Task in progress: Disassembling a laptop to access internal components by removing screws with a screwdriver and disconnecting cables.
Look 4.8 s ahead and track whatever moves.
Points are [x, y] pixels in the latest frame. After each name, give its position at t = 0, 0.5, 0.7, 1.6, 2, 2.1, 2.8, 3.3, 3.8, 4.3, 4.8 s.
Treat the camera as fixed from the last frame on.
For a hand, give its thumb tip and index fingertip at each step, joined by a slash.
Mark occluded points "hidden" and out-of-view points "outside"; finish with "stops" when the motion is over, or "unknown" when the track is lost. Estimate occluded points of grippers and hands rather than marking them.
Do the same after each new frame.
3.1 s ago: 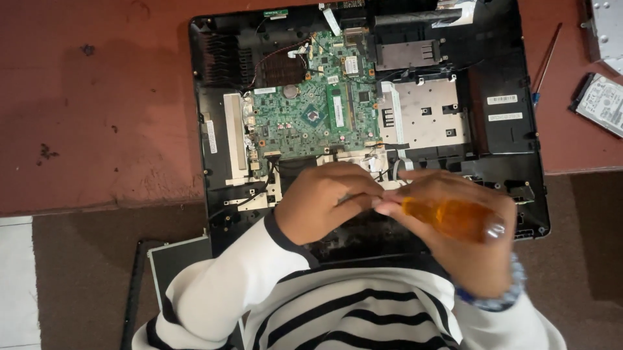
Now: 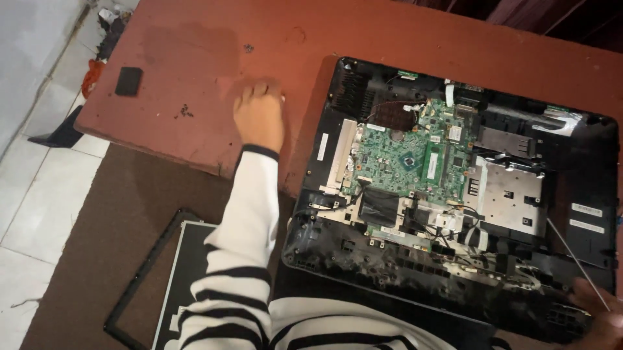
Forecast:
long screwdriver with orange handle: [599, 295] [586, 323] [565, 349] outside outside outside [553, 316] [549, 280] [544, 279] [560, 298] [557, 307]
tiny dark screw: hidden hidden hidden [439, 287] [427, 283] [422, 280] hidden hidden hidden [409, 258] [408, 262]
left hand: [276, 99]/[277, 94] [279, 109]/[287, 118] [358, 218]/[365, 233] [436, 277]/[433, 289] [417, 275]/[419, 284] [410, 271]/[413, 281] [416, 254]/[415, 257] [374, 229]/[372, 215] [402, 253]/[392, 237] [406, 250]/[400, 257] [403, 250]/[398, 262]
right hand: outside/[582, 288] [585, 311]/[552, 300] outside/[568, 324] outside/[511, 338] outside outside/[557, 340] [520, 296]/[480, 275] [541, 263]/[528, 304] [575, 271]/[558, 273] [588, 289]/[564, 292] [575, 298]/[551, 297]

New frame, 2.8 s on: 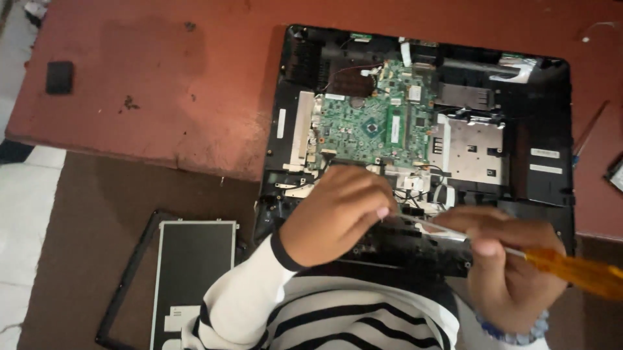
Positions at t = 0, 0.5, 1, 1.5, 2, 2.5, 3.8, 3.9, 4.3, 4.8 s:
long screwdriver with orange handle: [516, 252] [514, 220] [510, 219] [525, 236] [523, 244] [517, 249] [523, 283] [524, 284] [522, 283] [506, 292]
tiny dark screw: hidden hidden hidden [380, 218] [378, 222] [372, 230] [373, 238] [373, 238] [373, 239] hidden
left hand: [387, 213]/[386, 216] [343, 193]/[340, 180] [373, 214]/[362, 199] [376, 210]/[371, 218] [372, 210]/[369, 223] [366, 219]/[365, 230] [371, 226]/[364, 242] [369, 225]/[365, 241] [372, 228]/[365, 241] [361, 216]/[361, 223]
right hand: [483, 236]/[448, 224] [505, 203]/[496, 246] [538, 207]/[523, 213] [550, 222]/[529, 229] [538, 232]/[518, 236] [534, 240]/[522, 241] [548, 277]/[537, 266] [546, 277]/[539, 267] [543, 275]/[536, 265] [490, 284]/[463, 258]

